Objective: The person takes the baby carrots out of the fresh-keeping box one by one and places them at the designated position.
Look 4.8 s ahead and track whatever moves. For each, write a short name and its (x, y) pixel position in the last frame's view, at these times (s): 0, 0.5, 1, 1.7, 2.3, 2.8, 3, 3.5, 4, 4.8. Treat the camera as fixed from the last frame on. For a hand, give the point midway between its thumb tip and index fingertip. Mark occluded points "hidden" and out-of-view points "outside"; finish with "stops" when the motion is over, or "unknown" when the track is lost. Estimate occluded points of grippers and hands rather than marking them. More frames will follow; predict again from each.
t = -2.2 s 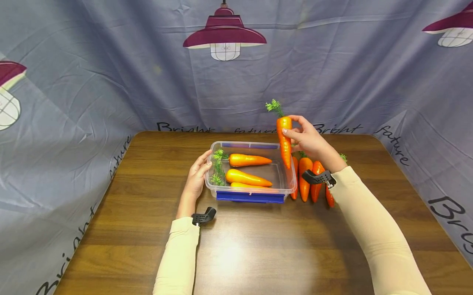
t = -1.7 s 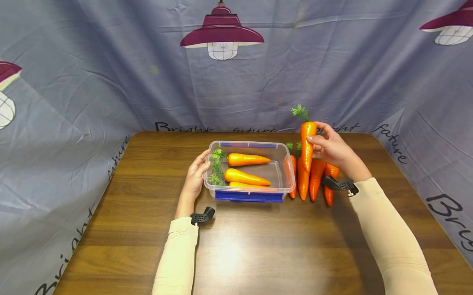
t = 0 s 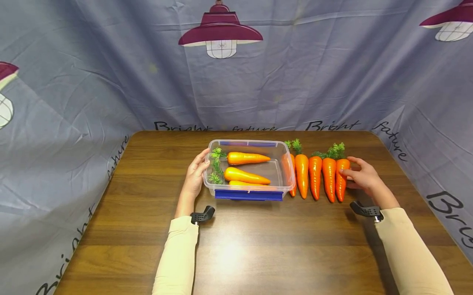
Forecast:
orange carrot with green top: (245, 176) (245, 176) (245, 176) (245, 176) (245, 176) (241, 175) (241, 175) (251, 167) (259, 160) (316, 154)
right hand: (350, 164) (355, 159) (318, 139) (246, 154) (239, 172) (239, 172) (240, 171) (249, 160) (258, 151) (321, 139)

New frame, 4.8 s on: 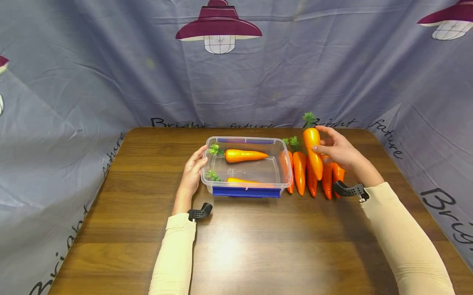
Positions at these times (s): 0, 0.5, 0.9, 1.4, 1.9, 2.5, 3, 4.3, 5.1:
orange carrot with green top: (314, 152) (353, 167) (354, 175) stops
right hand: (319, 136) (360, 154) (364, 163) (361, 165) (366, 165) (346, 139) (284, 138) (242, 181) (242, 170)

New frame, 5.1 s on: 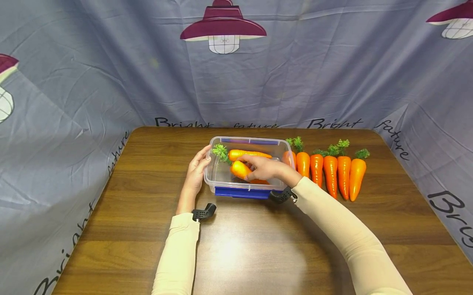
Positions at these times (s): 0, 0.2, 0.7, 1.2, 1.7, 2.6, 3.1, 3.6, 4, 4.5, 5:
orange carrot with green top: (249, 175) (252, 167) (291, 143) (354, 154) (376, 171) (370, 179) stops
right hand: (245, 171) (249, 160) (295, 129) (359, 138) (385, 158) (384, 169) (388, 170) unknown

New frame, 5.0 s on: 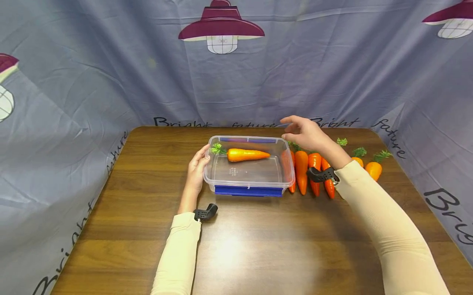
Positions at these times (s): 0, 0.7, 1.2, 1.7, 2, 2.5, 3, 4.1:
orange carrot with green top: (247, 155) (247, 155) (245, 154) (245, 172) (245, 172) (245, 168) (257, 151) (359, 159)
right hand: (287, 130) (245, 149) (239, 155) (236, 169) (236, 170) (236, 163) (253, 136) (367, 141)

